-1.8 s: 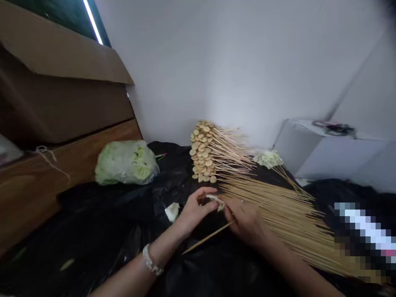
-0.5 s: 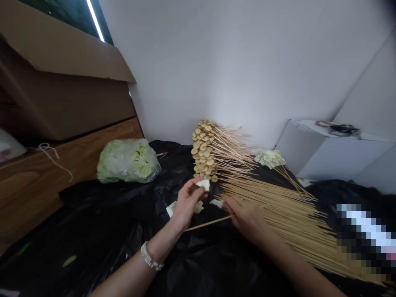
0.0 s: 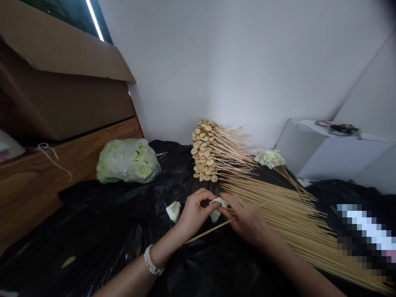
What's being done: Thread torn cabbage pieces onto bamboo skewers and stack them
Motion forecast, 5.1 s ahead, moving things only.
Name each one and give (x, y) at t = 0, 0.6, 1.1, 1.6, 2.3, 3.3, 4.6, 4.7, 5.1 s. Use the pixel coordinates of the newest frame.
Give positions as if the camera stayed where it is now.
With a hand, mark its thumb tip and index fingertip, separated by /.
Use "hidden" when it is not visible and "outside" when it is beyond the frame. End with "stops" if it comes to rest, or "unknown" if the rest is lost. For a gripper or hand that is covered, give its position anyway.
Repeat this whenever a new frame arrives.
bamboo skewer: (215, 229) (215, 233) (215, 230) (228, 213) (233, 208) (222, 194) (221, 196) stops
pale torn cabbage piece: (220, 202) (220, 200) (219, 202) (225, 196) (216, 196) (195, 181) (198, 183) stops
small torn cabbage piece: hidden hidden hidden (208, 193) hidden (208, 202) stops
left hand: (220, 202)/(219, 205) (219, 199)/(208, 206) (224, 205)/(218, 205) (208, 197)/(204, 199) (214, 193)/(209, 194) (195, 179)/(193, 178) (195, 178)/(195, 180) (196, 178)/(196, 179) (195, 178)/(190, 180)
right hand: (222, 208)/(220, 196) (225, 207)/(221, 200) (219, 213)/(220, 202) (233, 198)/(233, 205) (225, 201)/(229, 200) (232, 200)/(226, 196) (229, 202)/(223, 200) stops

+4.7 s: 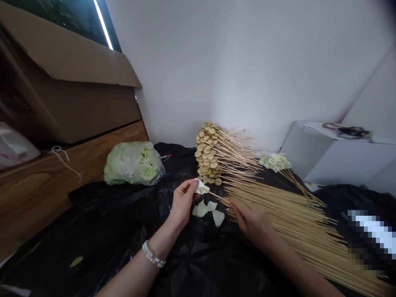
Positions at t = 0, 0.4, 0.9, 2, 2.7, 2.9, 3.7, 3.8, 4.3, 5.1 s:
bamboo skewer: (225, 201) (226, 202) (226, 199) (228, 200) (228, 201) (229, 201) (228, 203) (226, 204) (235, 199) (234, 199)
pale torn cabbage piece: (202, 187) (202, 188) (204, 186) (207, 187) (209, 189) (209, 189) (206, 187) (210, 192) (221, 189) (222, 191)
left hand: (200, 181)/(200, 182) (199, 181)/(195, 184) (202, 183)/(197, 182) (205, 185)/(200, 184) (207, 187)/(202, 187) (207, 187)/(203, 185) (207, 186)/(206, 187) (211, 189)/(210, 192) (213, 190)/(216, 191) (213, 207)/(213, 207)
right hand: (234, 206)/(228, 205) (235, 207)/(228, 207) (235, 205)/(229, 206) (235, 205)/(232, 211) (234, 206)/(233, 214) (234, 206)/(233, 215) (233, 207)/(231, 215) (232, 208)/(228, 213) (237, 203)/(232, 206) (236, 203)/(233, 206)

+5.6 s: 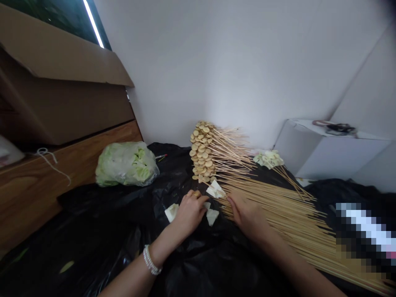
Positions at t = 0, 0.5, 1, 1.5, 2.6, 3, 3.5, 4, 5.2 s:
small torn cabbage piece: (207, 205) (193, 184) (190, 182) (199, 186) (194, 185) (195, 184) (198, 185) (201, 189) (202, 188)
triangular cabbage piece: (212, 216) (212, 216) (212, 216) (212, 216) (212, 216) (212, 216) (212, 216) (212, 216) (190, 182)
left hand: (205, 207)/(210, 202) (194, 182)/(192, 179) (193, 180)/(189, 181) (200, 185)/(196, 186) (191, 180)/(189, 180) (192, 180)/(192, 181) (203, 188)/(199, 188) (209, 193)/(204, 189) (192, 188)/(188, 182)
right hand: (230, 201)/(226, 202) (230, 201)/(224, 202) (230, 204)/(224, 204) (229, 204)/(224, 205) (227, 205)/(224, 210) (227, 204)/(223, 208) (227, 206)/(224, 211) (226, 205)/(223, 209) (228, 204)/(223, 205)

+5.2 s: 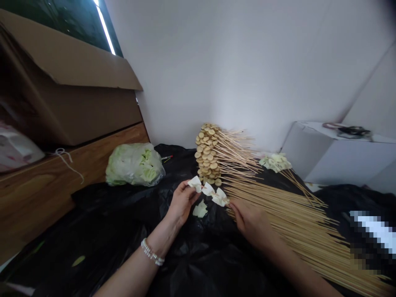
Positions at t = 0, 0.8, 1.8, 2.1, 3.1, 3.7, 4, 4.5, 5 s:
bamboo skewer: (229, 202) (228, 203) (228, 203) (226, 204) (226, 205) (223, 200) (247, 184) (297, 164) (295, 167)
pale torn cabbage piece: (220, 197) (220, 198) (220, 197) (217, 200) (217, 200) (211, 192) (234, 173) (284, 152) hidden
small torn cabbage piece: (208, 190) (208, 191) (209, 190) (206, 192) (207, 194) (204, 188) (228, 169) (281, 148) hidden
triangular cabbage piece: (195, 183) (197, 184) (200, 184) (197, 187) (200, 188) (197, 183) (222, 164) (278, 143) hidden
left hand: (197, 189)/(193, 183) (197, 182)/(193, 183) (198, 182)/(198, 187) (197, 182)/(192, 182) (205, 187)/(200, 185) (208, 188)/(201, 181) (211, 192)/(205, 184) (211, 191)/(209, 188) (211, 191)/(208, 189)
right hand: (233, 206)/(228, 207) (232, 207)/(230, 212) (232, 208)/(228, 212) (231, 209)/(226, 213) (230, 209)/(226, 212) (233, 205)/(228, 207) (254, 189)/(250, 191) (299, 166)/(295, 166) unknown

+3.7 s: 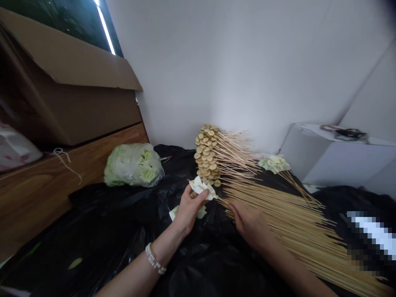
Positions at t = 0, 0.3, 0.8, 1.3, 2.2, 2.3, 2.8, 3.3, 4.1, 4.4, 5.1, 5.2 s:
bamboo skewer: (223, 201) (246, 185) (295, 166) (293, 169) (291, 174) (291, 171) (284, 165) hidden hidden hidden hidden hidden
pale torn cabbage piece: (210, 193) (233, 174) (283, 154) hidden hidden hidden hidden hidden hidden hidden hidden hidden
small torn cabbage piece: (204, 189) (227, 170) (280, 150) hidden hidden hidden hidden hidden hidden hidden hidden hidden
triangular cabbage piece: (197, 184) (222, 165) (277, 145) hidden hidden hidden hidden hidden hidden hidden hidden hidden
left hand: (208, 189)/(200, 182) (211, 193)/(204, 185) (210, 192)/(208, 189) (210, 192)/(208, 190) (210, 193)/(208, 191) (210, 193)/(208, 191) (208, 192)/(206, 191) (209, 192)/(207, 191) (206, 189)/(204, 188) (196, 181)/(195, 180) (203, 214)/(200, 210) (204, 213)/(202, 209)
right hand: (232, 206)/(228, 208) (253, 190)/(249, 192) (298, 168)/(294, 168) unknown

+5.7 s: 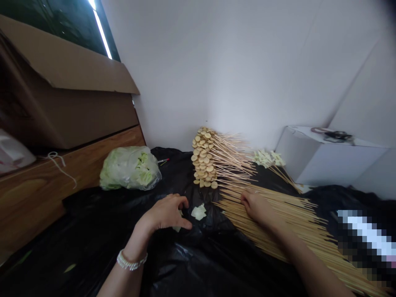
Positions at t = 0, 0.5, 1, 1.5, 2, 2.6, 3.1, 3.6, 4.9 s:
thick pale cabbage chunk: (178, 221) (194, 194) (212, 199) (216, 204) (219, 205) (220, 205) (222, 207) (224, 205) (222, 211)
left hand: (190, 226)/(189, 209) (198, 195)/(197, 184) (210, 196)/(209, 187) (222, 218)/(218, 194) (217, 212)/(221, 197) (220, 213)/(221, 197) (220, 213)/(224, 202) (218, 213)/(224, 198) (219, 209)/(224, 204)
right hand: (244, 199)/(243, 204) (242, 198)/(241, 202) (216, 217)/(217, 190) (221, 213)/(217, 195) (216, 214)/(215, 201) (213, 220)/(216, 202) (214, 218)/(218, 206) (220, 215)/(217, 201) (221, 218)/(215, 208)

